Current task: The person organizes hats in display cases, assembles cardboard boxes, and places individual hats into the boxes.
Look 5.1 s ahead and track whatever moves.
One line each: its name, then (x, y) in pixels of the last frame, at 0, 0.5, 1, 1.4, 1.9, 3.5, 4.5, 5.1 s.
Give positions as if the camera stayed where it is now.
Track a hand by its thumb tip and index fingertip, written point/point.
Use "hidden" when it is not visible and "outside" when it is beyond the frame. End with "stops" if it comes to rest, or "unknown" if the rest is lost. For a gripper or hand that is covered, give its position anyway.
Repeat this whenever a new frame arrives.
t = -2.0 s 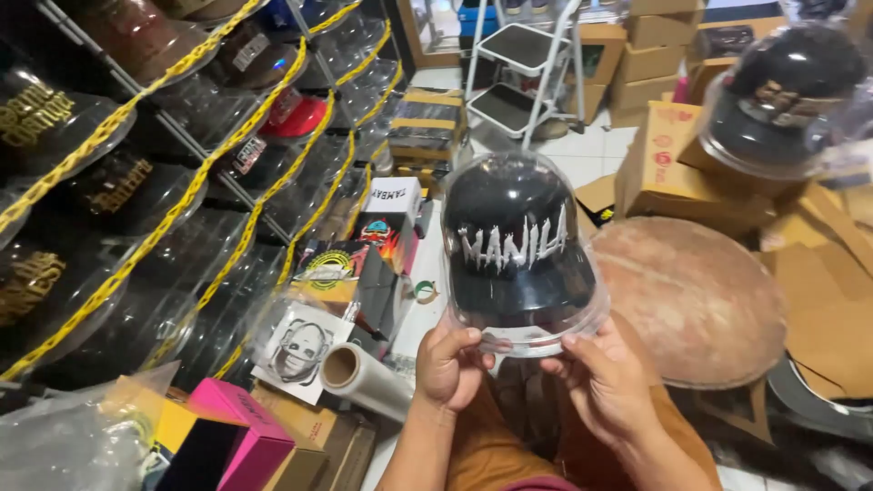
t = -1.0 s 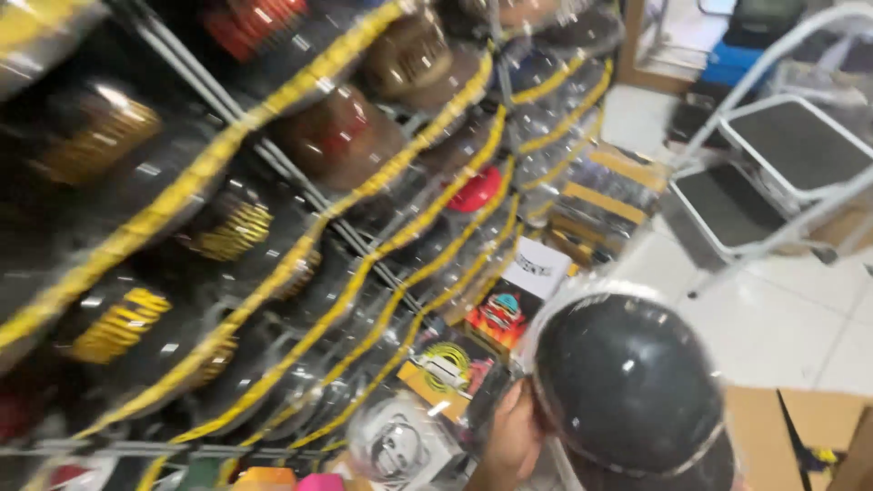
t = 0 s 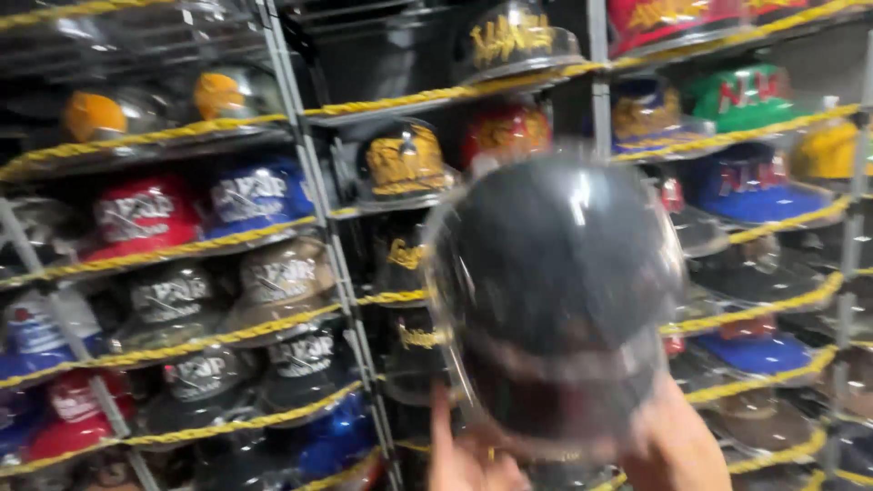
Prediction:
black cap with silver MANILA lettering in clear case: (557, 293) (356, 64) (339, 42) (356, 51) (349, 53) hidden hidden hidden
black cap with gold artwork in clear case: (398, 164) (398, 164) (398, 164) (398, 164) (398, 164) (398, 151) (399, 183) (372, 161)
yellow plastic chain: (450, 93) (450, 93) (450, 93) (450, 93) (389, 86) hidden hidden hidden
yellow plastic chain: (436, 176) (436, 176) (436, 176) (436, 176) (436, 176) (440, 188) (438, 200) (460, 187)
left hand: (475, 418)/(430, 363) (365, 183)/(331, 131) (326, 127)/(333, 73) (325, 143)/(342, 76) (337, 146)/(323, 71) (410, 178)/(413, 160) (417, 224)/(406, 204) (400, 229)/(398, 224)
right hand: (610, 390)/(586, 328) (418, 131)/(420, 125) (397, 67)/(387, 69) (398, 68)/(388, 72) (408, 99)/(412, 89) unknown

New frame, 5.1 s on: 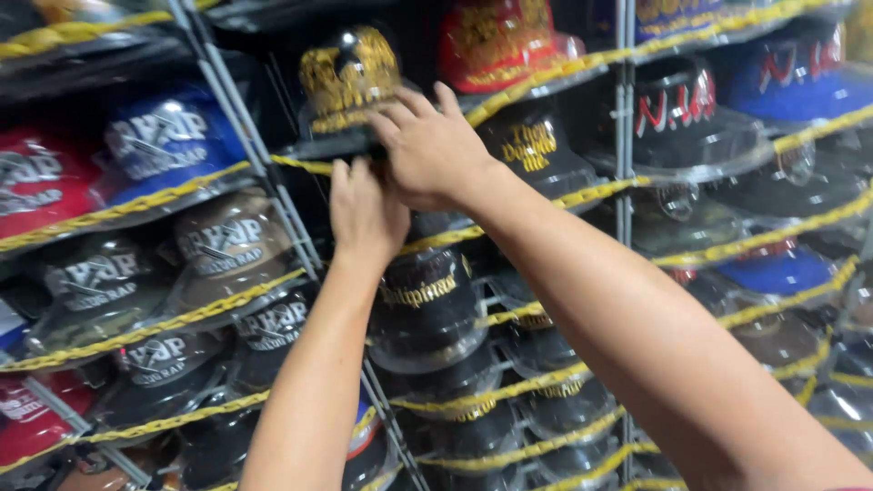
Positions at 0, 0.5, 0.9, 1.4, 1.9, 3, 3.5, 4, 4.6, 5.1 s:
black cap with gold artwork in clear case: (348, 85) (333, 75) (333, 75) (333, 75) (333, 75) hidden hidden hidden hidden hidden
yellow plastic chain: (477, 115) (396, 116) (431, 92) (429, 108) (429, 95) hidden hidden hidden hidden hidden
left hand: (396, 178)/(392, 171) (350, 132)/(353, 137) (361, 136)/(365, 130) (358, 142)/(357, 154) (415, 184)/(404, 145) outside unknown
right hand: (389, 163)/(372, 109) (435, 122)/(424, 109) (504, 65)/(503, 59) (507, 98)/(507, 90) (553, 181)/(544, 151) unknown

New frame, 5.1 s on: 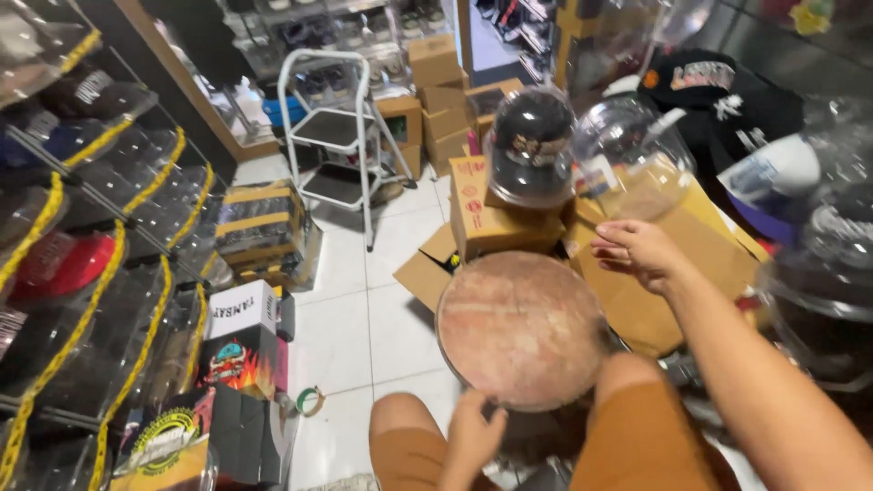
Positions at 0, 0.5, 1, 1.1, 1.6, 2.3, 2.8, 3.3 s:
black cap with bronze lettering in clear case: (529, 145) (529, 145) (548, 103) (539, 98) (461, 272) (479, 338) (474, 331) (357, 329)
round brown wooden stool: (521, 330) (527, 310) (534, 271) (534, 257) stops
left hand: (500, 415)/(495, 396) (497, 405)/(501, 398) (489, 400)/(490, 381) (483, 381)/(480, 361) (410, 290)/(411, 265) (397, 299)/(402, 296) (369, 328)/(376, 310) (379, 408)/(342, 376)
right hand: (606, 229)/(600, 231) (576, 162)/(573, 182) (580, 144)/(577, 146) (578, 149)/(580, 151) (539, 311)/(540, 283) (557, 321)/(541, 302) (568, 308)/(548, 275) (449, 313)/(433, 299)

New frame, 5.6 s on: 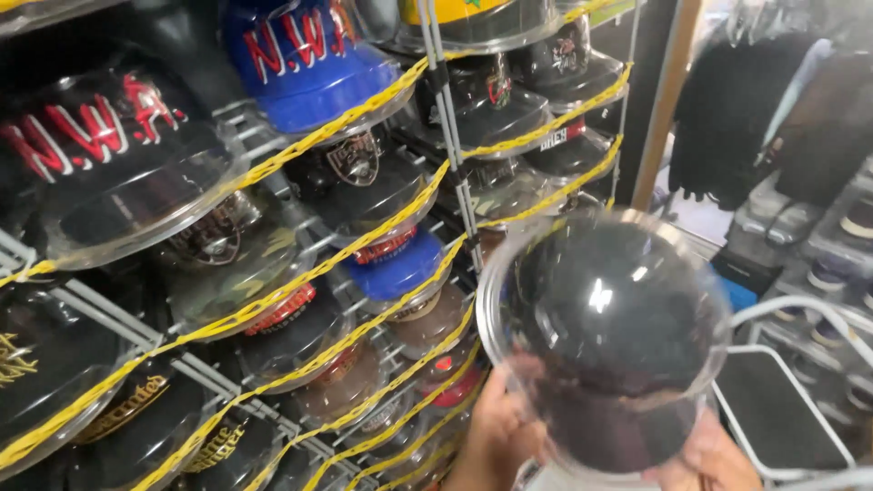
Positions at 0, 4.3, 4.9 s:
black cap with bronze lettering in clear case: (603, 341) outside outside
left hand: (541, 435)/(533, 366) outside outside
right hand: (694, 458)/(653, 377) outside/(860, 12) outside

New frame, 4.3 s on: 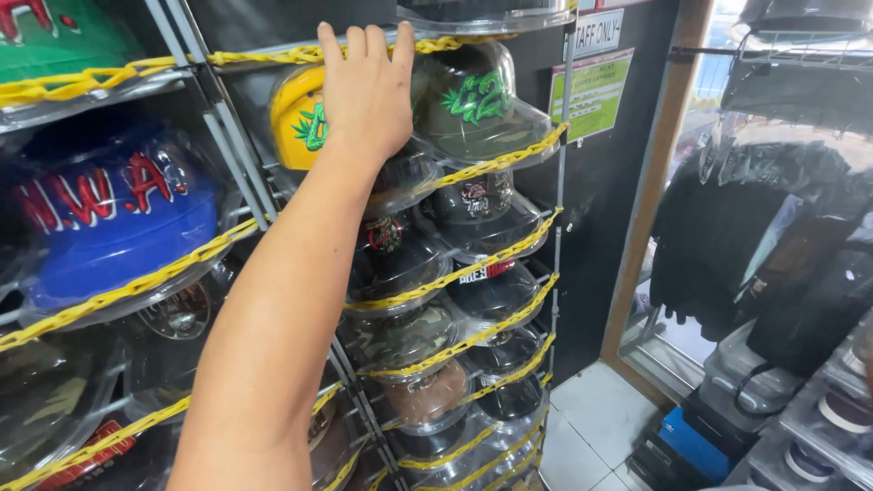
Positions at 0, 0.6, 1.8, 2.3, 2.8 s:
yellow plastic chain: (416, 46) (431, 80) hidden hidden hidden
left hand: (389, 86)/(393, 18) (403, 99)/(401, 87) unknown
right hand: (854, 245)/(816, 244) (531, 16)/outside unknown

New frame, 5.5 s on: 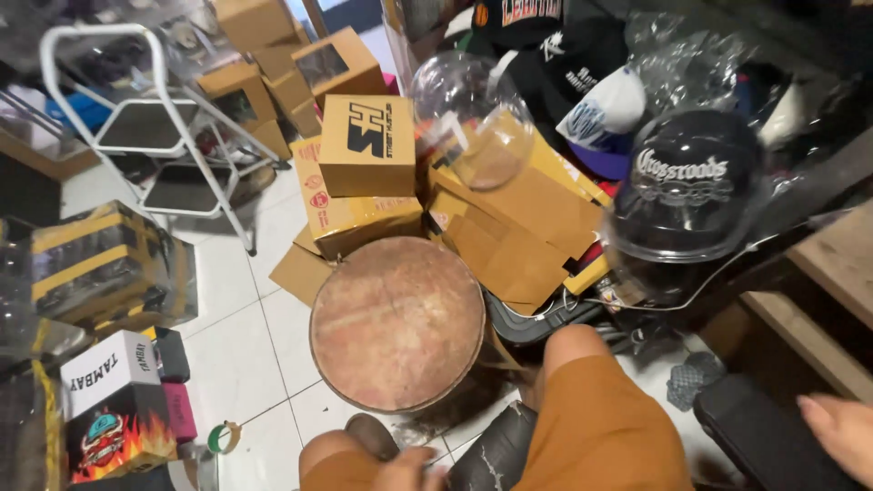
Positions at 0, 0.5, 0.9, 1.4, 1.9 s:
left hand: (443, 473)/(435, 454) outside outside outside/(503, 488) outside/(354, 484)
right hand: (801, 397)/(816, 420) outside/(690, 464) (592, 461)/(604, 389) (586, 408)/(585, 345) (575, 327)/(595, 312)

